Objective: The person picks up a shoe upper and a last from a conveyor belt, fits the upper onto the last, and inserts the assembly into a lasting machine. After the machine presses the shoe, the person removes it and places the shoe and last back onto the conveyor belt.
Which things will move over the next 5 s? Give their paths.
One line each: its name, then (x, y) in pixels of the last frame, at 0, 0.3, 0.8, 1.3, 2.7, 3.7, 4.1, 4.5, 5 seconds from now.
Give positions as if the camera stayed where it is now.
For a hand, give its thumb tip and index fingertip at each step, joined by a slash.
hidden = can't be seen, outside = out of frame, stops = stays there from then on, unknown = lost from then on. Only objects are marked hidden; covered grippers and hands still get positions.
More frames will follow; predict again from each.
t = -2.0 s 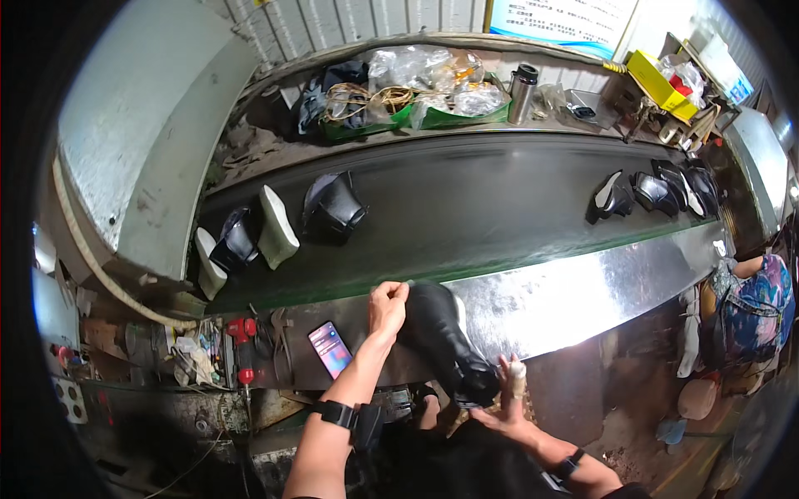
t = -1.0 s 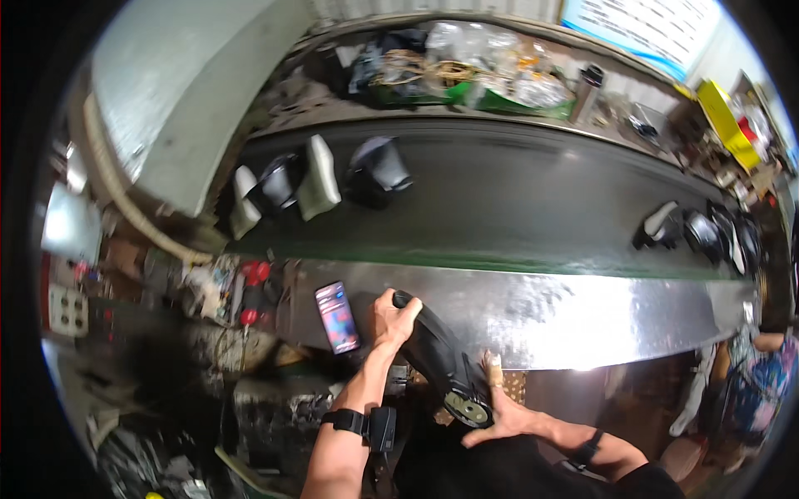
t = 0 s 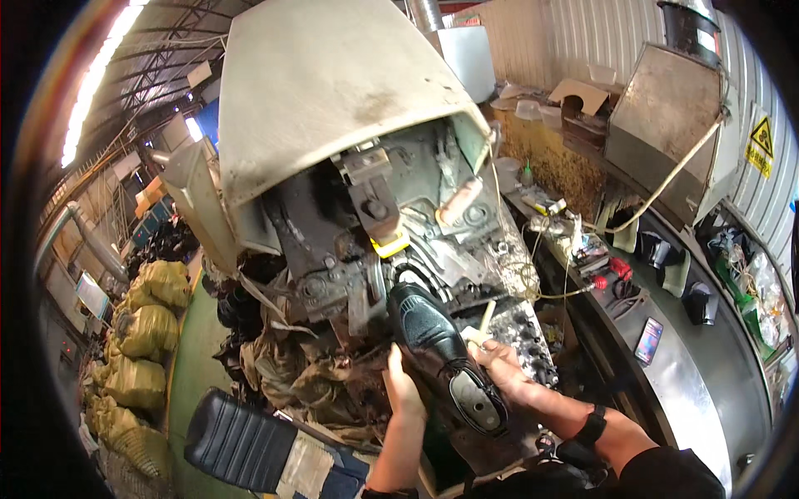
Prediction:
black leather shoe on a last: (437, 349) (432, 323) (437, 322) (442, 330) (433, 301) (351, 315) (358, 313) (355, 315) (347, 314)
left hand: (394, 346)/(418, 336) (405, 335)/(425, 329) (406, 336)/(420, 335) (410, 339)/(424, 334) (496, 361)/(439, 324) (408, 339)/(359, 321) (417, 336)/(374, 318) (413, 337)/(368, 319) (408, 339)/(365, 320)
right hand: (470, 345)/(464, 345) (462, 324)/(457, 324) (459, 318)/(458, 313) (460, 320)/(456, 317) (599, 347)/(596, 333) (764, 374)/(770, 345) (774, 317)/(777, 300) (781, 305)/(781, 299) (768, 343)/(766, 345)

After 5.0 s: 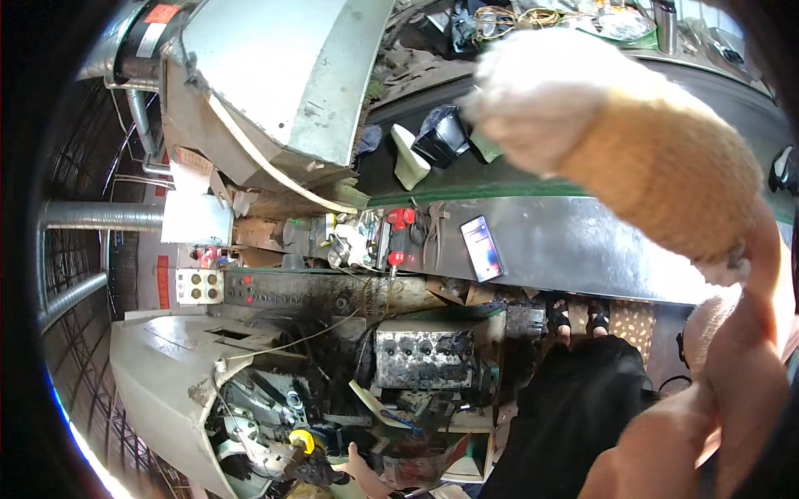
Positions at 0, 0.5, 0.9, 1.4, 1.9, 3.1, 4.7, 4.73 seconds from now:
black leather shoe on a last: (318, 470) (322, 464) (318, 468) (319, 458) (338, 451) (750, 139) hidden hidden
black leather shoe upper: (553, 108) (553, 108) (553, 108) (553, 108) (553, 108) (553, 108) (707, 236) (709, 239)
left hand: (353, 443)/(331, 457) (355, 443)/(331, 458) (356, 440)/(332, 461) (362, 442)/(335, 461) (366, 446)/(355, 444) (491, 343)/(495, 339) (535, 199)/(535, 160) (538, 207)/(543, 169)
right hand: (576, 200)/(582, 191) (488, 132)/(502, 125) (498, 219)/(492, 174) (562, 293)/(564, 252) (526, 327)/(528, 293) (766, 173)/(779, 166) (722, 269)/(737, 263) (724, 270)/(738, 264)

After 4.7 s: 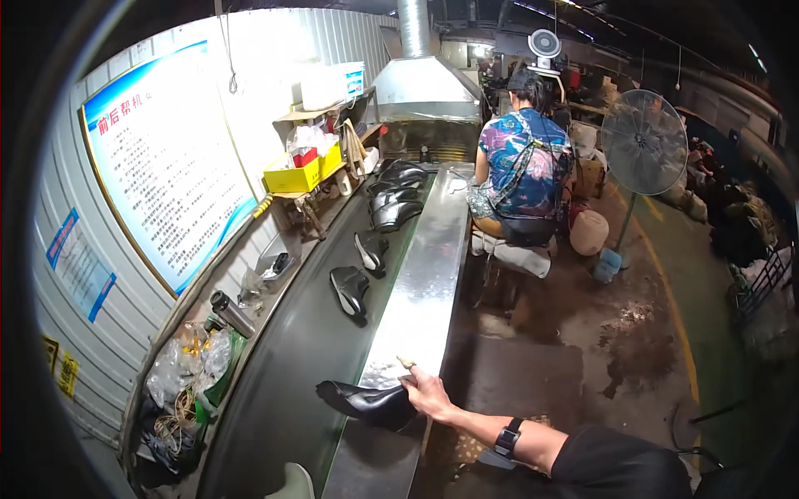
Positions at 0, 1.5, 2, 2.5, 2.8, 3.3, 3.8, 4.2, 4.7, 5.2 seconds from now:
black leather shoe upper: (371, 404) outside (363, 497) (385, 495) outside outside hidden hidden hidden hidden
left hand: outside outside/(332, 494) outside (357, 493)/outside outside unknown
right hand: (404, 384)/(404, 365) (434, 491)/(419, 481) outside/(380, 474) outside/(410, 490) outside outside unknown

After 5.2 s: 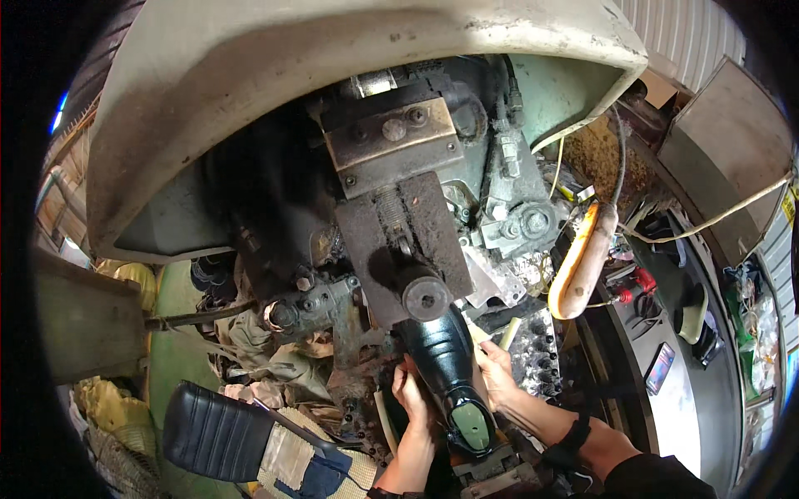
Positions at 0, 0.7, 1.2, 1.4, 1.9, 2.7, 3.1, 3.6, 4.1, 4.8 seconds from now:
black leather shoe upper: (443, 362) (440, 358) (437, 338) (437, 338) (437, 338) hidden hidden hidden hidden hidden
black leather shoe upper: (708, 343) (708, 343) (708, 343) (708, 343) (708, 343) (708, 343) (714, 345) (714, 405) (686, 447) (696, 458)
pale green shoe last: (693, 316) (693, 316) (693, 316) (693, 316) (693, 316) (693, 316) (693, 316) (693, 316) (693, 325) (704, 392)
left hand: (401, 357)/(416, 364) (407, 376)/(435, 368) (347, 443)/(344, 437) (394, 459)/(393, 454) (418, 422)/(407, 400) (584, 408)/(584, 386) (614, 428)/(618, 401) (659, 390)/(669, 370) (686, 352)/(693, 323) (680, 403)/(705, 388)
right hand: (469, 346)/(462, 336) (480, 361)/(459, 352) (559, 345)/(556, 341) (552, 362)/(550, 356) (560, 371)/(560, 355) (687, 400)/(699, 408) (706, 368)/(699, 386) (695, 439)/(704, 434) (669, 467)/(665, 474) (674, 472)/(667, 478)

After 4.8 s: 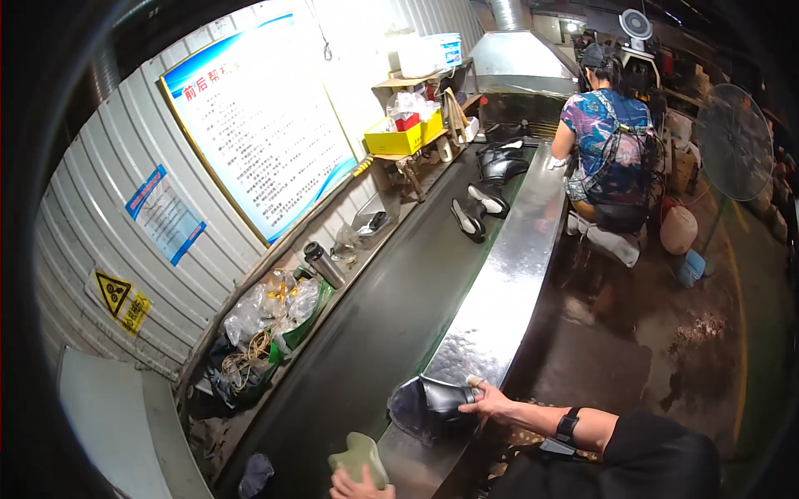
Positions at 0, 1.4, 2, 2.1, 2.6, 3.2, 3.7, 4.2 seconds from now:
black leather shoe upper: (432, 408) (428, 461) outside outside hidden hidden hidden hidden
pale green shoe last: (360, 459) hidden (483, 498) outside hidden hidden hidden hidden
left hand: (390, 484)/(356, 466) (413, 448)/(390, 464) (388, 498)/outside outside unknown
right hand: (459, 408)/(464, 384) (493, 469)/(451, 447) (457, 478)/(436, 451) (441, 491)/(430, 475) unknown

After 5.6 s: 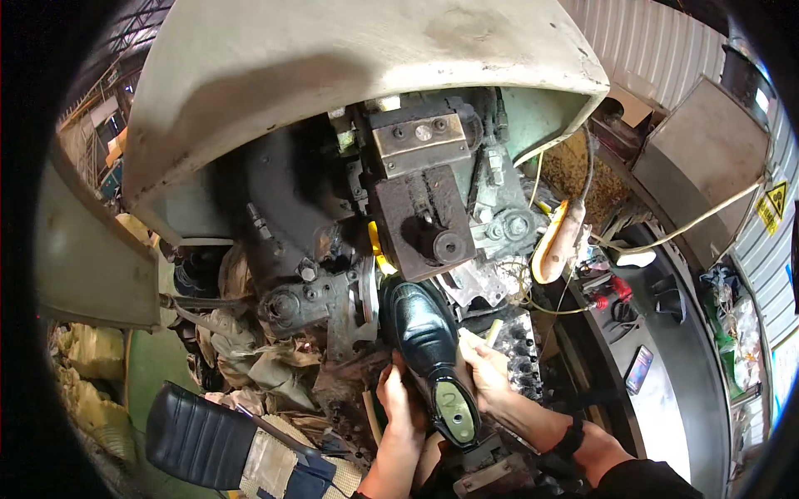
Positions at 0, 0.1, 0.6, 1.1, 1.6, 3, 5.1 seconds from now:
black leather shoe upper: hidden hidden hidden hidden (360, 496) (724, 478) (724, 478)
black leather shoe upper: (426, 343) (428, 344) (446, 344) (429, 363) stops
pale green shoe last: (454, 412) (457, 411) (471, 407) (462, 411) stops
left hand: (393, 355)/(411, 350) (395, 355)/(406, 356) (442, 408)/(439, 395) (442, 443)/(430, 425) (285, 497)/(276, 465) (622, 447)/(619, 439) outside
right hand: (462, 342)/(459, 335) (461, 341)/(458, 333) (467, 340)/(463, 336) (471, 347)/(469, 345) outside/(504, 464) unknown

